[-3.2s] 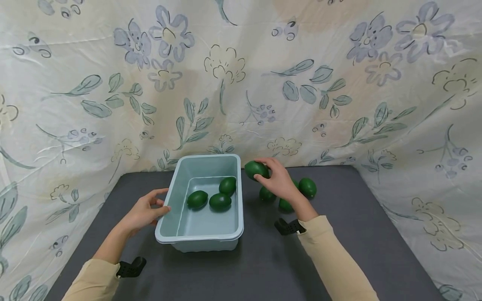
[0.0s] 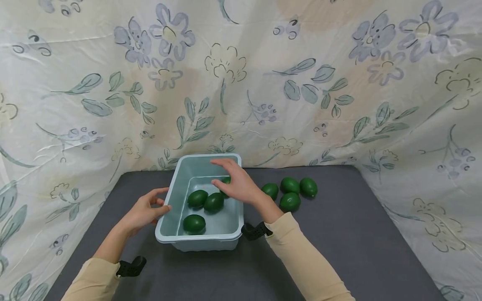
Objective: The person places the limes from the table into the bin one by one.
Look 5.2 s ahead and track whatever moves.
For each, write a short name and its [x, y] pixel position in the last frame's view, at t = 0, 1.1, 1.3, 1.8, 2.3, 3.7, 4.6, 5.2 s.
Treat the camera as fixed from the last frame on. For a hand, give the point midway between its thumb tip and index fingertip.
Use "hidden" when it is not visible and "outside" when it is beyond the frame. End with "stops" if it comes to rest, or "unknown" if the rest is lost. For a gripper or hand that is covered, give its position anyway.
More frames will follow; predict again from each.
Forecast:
green lime: [290, 202] [290, 202] [290, 202] [290, 202] [290, 201] [291, 197] [286, 184] [278, 178]
right hand: [213, 172] [262, 180] [272, 182] [288, 187] [291, 195] [289, 194] [284, 181] [276, 174]

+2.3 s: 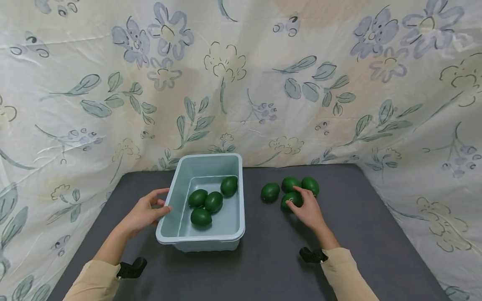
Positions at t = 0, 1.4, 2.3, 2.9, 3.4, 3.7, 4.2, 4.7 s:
green lime: [291, 201] [292, 197] [287, 184] [279, 177] [267, 171] [259, 168] [241, 170] [228, 173]
right hand: [292, 195] [290, 194] [286, 180] [277, 173] [265, 168] [257, 166] [239, 168] [225, 171]

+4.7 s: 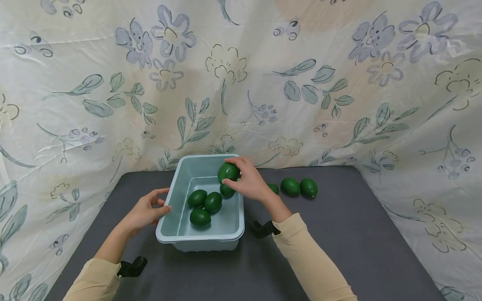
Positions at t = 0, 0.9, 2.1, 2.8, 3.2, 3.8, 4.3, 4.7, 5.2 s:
green lime: [228, 173] [218, 182] [201, 231] stops
green lime: [270, 191] [270, 191] [270, 191] [270, 191] [268, 192] [268, 193] [268, 192] [268, 186] [265, 179]
right hand: [225, 171] [214, 179] [254, 173] [265, 187] [267, 188] [267, 191] [266, 189] [266, 183] [263, 177]

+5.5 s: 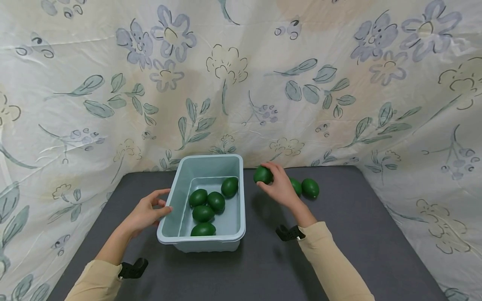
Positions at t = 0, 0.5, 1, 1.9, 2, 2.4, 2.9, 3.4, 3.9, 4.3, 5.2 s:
green lime: [263, 176] [256, 172] [243, 173] [224, 177] [222, 177] [217, 180] [216, 227] stops
right hand: [261, 174] [254, 171] [241, 172] [220, 175] [219, 176] [213, 179] [223, 176] [239, 174] [263, 172] [282, 171] [305, 176]

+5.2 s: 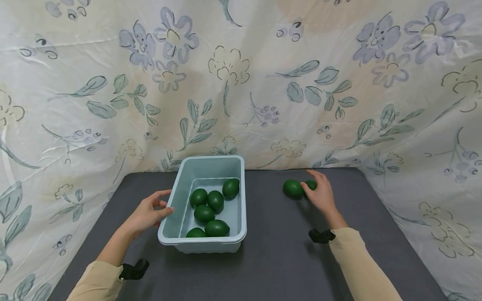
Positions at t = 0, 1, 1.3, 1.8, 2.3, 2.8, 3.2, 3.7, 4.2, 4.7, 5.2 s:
green lime: [311, 188] [311, 189] [312, 189] [311, 183] [303, 178] [293, 175] [280, 171] [263, 167] [247, 167] [231, 171] [222, 176]
right hand: [307, 178] [313, 186] [315, 187] [313, 181] [303, 176] [293, 173] [280, 170] [264, 167] [247, 166] [230, 170] [220, 175]

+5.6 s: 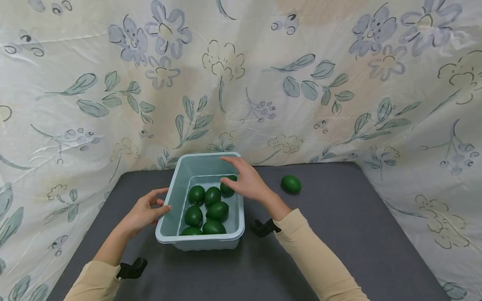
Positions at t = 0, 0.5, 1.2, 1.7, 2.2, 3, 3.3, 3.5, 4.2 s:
green lime: [291, 184] [291, 184] [291, 184] [291, 184] [291, 184] [289, 184] [290, 183] [290, 182] [283, 175]
right hand: [222, 169] [245, 167] [274, 167] [286, 170] [292, 176] [291, 181] [292, 180] [291, 178] [283, 172]

